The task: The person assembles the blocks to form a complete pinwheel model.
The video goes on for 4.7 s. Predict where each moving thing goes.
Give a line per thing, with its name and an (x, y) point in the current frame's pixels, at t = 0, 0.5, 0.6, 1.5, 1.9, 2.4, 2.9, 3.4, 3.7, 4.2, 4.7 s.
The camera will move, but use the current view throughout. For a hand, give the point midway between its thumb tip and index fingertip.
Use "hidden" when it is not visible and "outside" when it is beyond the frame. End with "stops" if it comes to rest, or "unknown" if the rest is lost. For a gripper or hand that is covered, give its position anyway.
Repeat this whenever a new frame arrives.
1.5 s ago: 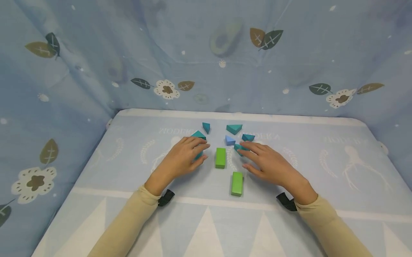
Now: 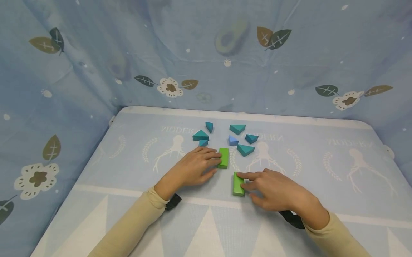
green rectangular block: (239, 184) (234, 180) (234, 180) (227, 179) (224, 178) stops
left hand: (218, 166) (218, 166) (218, 166) (216, 164) (216, 164) (217, 165) (217, 166) (217, 167) (218, 169) (220, 177) (219, 178)
right hand: (244, 191) (239, 189) (240, 188) (234, 187) (231, 187) (231, 187) (230, 187) (230, 186) (238, 175) (245, 160) (247, 161)

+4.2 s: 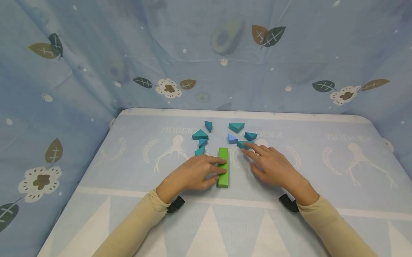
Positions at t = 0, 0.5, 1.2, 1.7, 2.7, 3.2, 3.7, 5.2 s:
small light blue triangular block: (232, 139) (232, 139) (232, 139) (230, 139) (225, 144) stops
left hand: (220, 175) (220, 176) (222, 183) stops
right hand: (244, 158) (247, 158) (239, 150) (231, 142) (226, 146) (225, 147) stops

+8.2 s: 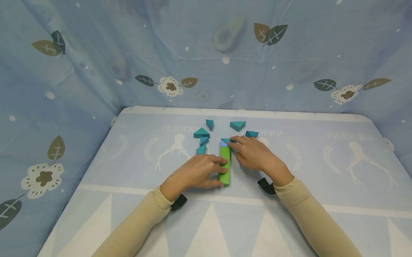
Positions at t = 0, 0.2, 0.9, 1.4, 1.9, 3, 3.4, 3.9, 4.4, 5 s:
small teal triangular block: (252, 134) (252, 134) (252, 134) (252, 134) hidden (239, 136) (236, 136) (233, 136) (230, 136) (227, 135)

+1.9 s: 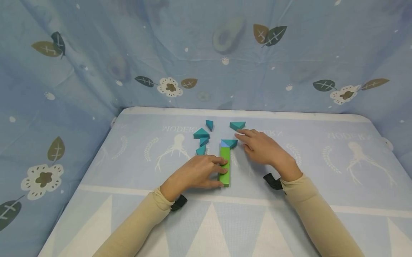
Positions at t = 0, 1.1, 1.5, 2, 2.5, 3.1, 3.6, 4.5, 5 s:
small teal triangular block: hidden (239, 137) (236, 136) (233, 136) (230, 136) (227, 136) stops
right hand: (238, 140) (242, 139) (240, 139) (239, 140) (236, 141) (233, 139) (230, 139) stops

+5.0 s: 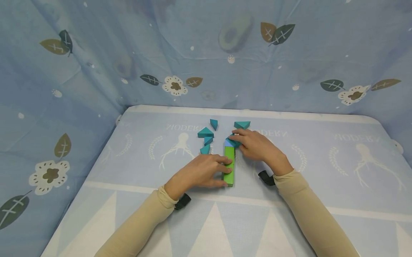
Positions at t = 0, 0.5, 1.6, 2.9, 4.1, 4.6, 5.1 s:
right hand: (234, 140) (233, 141) (242, 132) (231, 145) (245, 131) (244, 132) (244, 126)

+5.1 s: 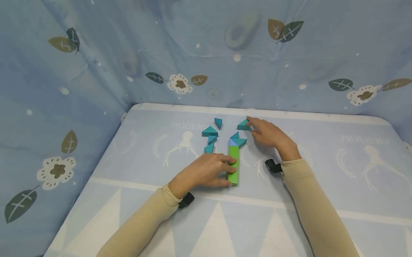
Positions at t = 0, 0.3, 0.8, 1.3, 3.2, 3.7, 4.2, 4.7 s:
large teal triangular block: (245, 125) (243, 125) (244, 124) (238, 125) (234, 129) stops
right hand: (248, 125) (246, 126) (247, 126) (242, 129) (234, 133) (233, 134) stops

